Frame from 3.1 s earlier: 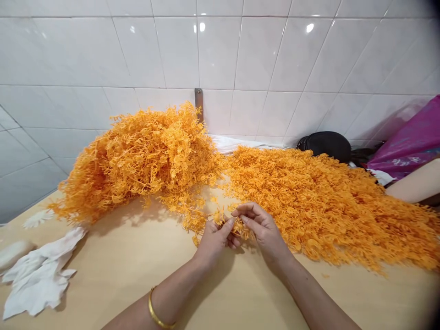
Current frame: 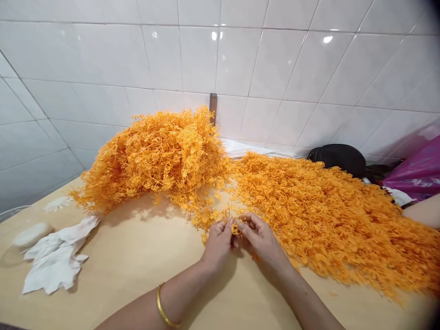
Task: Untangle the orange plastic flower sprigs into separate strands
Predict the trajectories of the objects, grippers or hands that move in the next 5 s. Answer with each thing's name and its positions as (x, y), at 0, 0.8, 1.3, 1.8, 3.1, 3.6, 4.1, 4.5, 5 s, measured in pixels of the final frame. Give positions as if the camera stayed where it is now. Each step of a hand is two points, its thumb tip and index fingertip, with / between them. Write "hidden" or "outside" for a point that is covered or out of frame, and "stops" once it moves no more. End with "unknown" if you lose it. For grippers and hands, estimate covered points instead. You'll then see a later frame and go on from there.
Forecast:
orange plastic flower sprig: (231, 225) (231, 223) (233, 224) (241, 221) (235, 233) (230, 231) (234, 230) (230, 229) (235, 227)
small orange plastic floret: hidden hidden hidden hidden hidden hidden hidden (264, 257) (257, 288)
left hand: (236, 216)/(239, 238) (247, 225)/(244, 246) (257, 250)/(254, 253) (242, 221)/(242, 225) (240, 225)/(229, 221) (232, 222)/(227, 220) (234, 223)/(225, 221) (234, 223)/(225, 223) (240, 224)/(232, 224)
right hand: (240, 220)/(239, 226) (257, 216)/(254, 217) (243, 227)/(242, 232) (249, 223)/(255, 234) (242, 226)/(242, 235) (237, 229)/(241, 237) (239, 222)/(244, 231) (269, 207)/(271, 211) (248, 218)/(254, 232)

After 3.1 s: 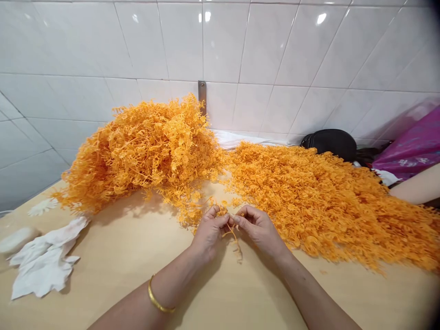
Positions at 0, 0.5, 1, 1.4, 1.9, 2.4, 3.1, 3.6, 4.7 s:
orange plastic flower sprig: (229, 223) (224, 221) (228, 220) (224, 220) (229, 217) (231, 219) (228, 219) (227, 218) (235, 210)
small orange plastic floret: hidden hidden hidden (258, 244) (252, 273) stops
left hand: (234, 215)/(223, 212) (226, 212)/(221, 211) (228, 213)/(219, 212) (228, 213)/(219, 214) (233, 214)/(226, 214) (238, 215)/(227, 217) (236, 221)/(232, 222) (231, 210)/(231, 212) (239, 203)/(233, 212)
right hand: (235, 216)/(236, 224) (230, 219)/(235, 227) (233, 212)/(237, 220) (262, 196)/(264, 200) (242, 207)/(248, 220) (255, 199)/(255, 209) (236, 217)/(230, 215) unknown

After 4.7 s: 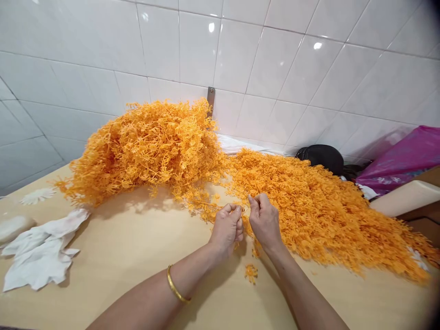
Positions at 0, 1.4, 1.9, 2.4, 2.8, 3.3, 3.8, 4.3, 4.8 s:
orange plastic flower sprig: (239, 211) (239, 210) (233, 214) (231, 211) (228, 211) (231, 211) (232, 212) stops
left hand: (245, 204)/(238, 213) (249, 221)/(245, 226) (236, 222)/(243, 218) (233, 216)/(237, 215) unknown
right hand: (250, 197)/(254, 209) (252, 212)/(246, 211) (252, 213)/(248, 221) (239, 214)/(235, 209) (237, 215)/(233, 211) (241, 208)/(239, 215) (264, 198)/(259, 197) (238, 210)/(245, 223) (244, 202)/(244, 213)

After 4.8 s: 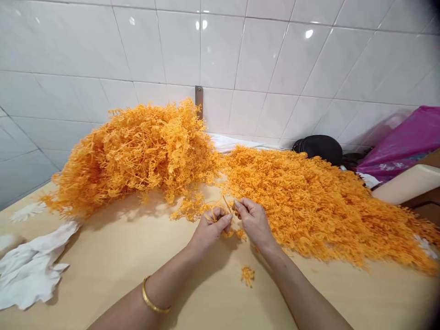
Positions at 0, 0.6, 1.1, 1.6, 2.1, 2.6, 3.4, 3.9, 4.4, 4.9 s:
orange plastic flower sprig: (227, 213) (208, 217) (212, 218) (210, 217) (214, 215) (216, 218) (247, 221) (242, 229) (218, 214) (211, 202)
left hand: (235, 215)/(227, 227) (220, 205)/(212, 215) (217, 204)/(211, 212) (218, 206)/(211, 214) (210, 199)/(212, 214) (218, 204)/(213, 222) (264, 275)/(276, 250) (219, 216)/(258, 247) (222, 219)/(223, 206) (219, 206)/(219, 203)
right hand: (236, 203)/(237, 214) (271, 178)/(266, 187) (222, 221)/(225, 225) (278, 197)/(278, 192) (225, 221)/(227, 234) (269, 188)/(269, 198) (250, 211)/(255, 213) (250, 217)/(250, 215) (250, 229)/(244, 224) (250, 213)/(249, 210)

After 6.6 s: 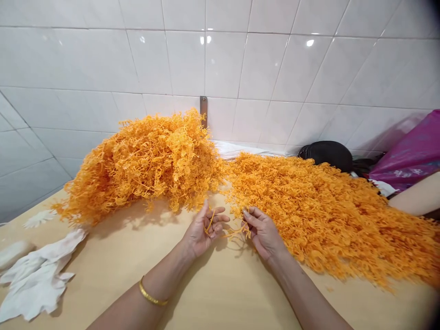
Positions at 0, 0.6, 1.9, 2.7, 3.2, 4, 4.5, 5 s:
orange plastic flower sprig: (227, 226) (228, 227) (221, 229) (226, 232) (230, 235) (227, 231) (228, 238) (229, 228)
left hand: (210, 202)/(223, 209) (237, 229)/(232, 229) (224, 219)/(219, 225) (236, 227)/(230, 233) (237, 230)/(224, 233) (241, 231)/(225, 240) (245, 237)/(238, 246) (249, 240)/(239, 246)

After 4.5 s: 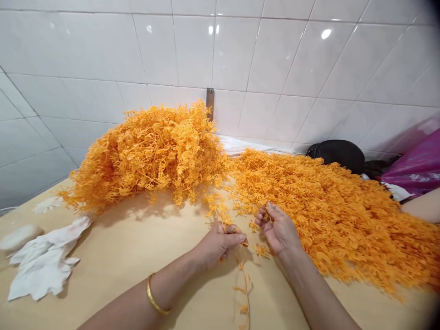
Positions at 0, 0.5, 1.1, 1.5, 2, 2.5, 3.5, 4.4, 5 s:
orange plastic flower sprig: (231, 234) (232, 224) (245, 232) (240, 230) (233, 227) (233, 228) (229, 223) (233, 221) (230, 214)
left hand: (249, 235)/(241, 243) (253, 238)/(242, 243) (243, 217)/(249, 239) (241, 219)/(247, 230) (237, 222)/(242, 225) (239, 229)/(241, 228) (233, 214)/(236, 221) (235, 214)/(234, 216) (222, 208)/(223, 207)
right hand: (261, 201)/(263, 210) (232, 223)/(231, 213) (255, 201)/(257, 212) (280, 195)/(279, 193) (240, 216)/(234, 206) (242, 212)/(246, 221) (220, 240)/(231, 207) (235, 222)/(232, 225) (231, 216)/(228, 213)

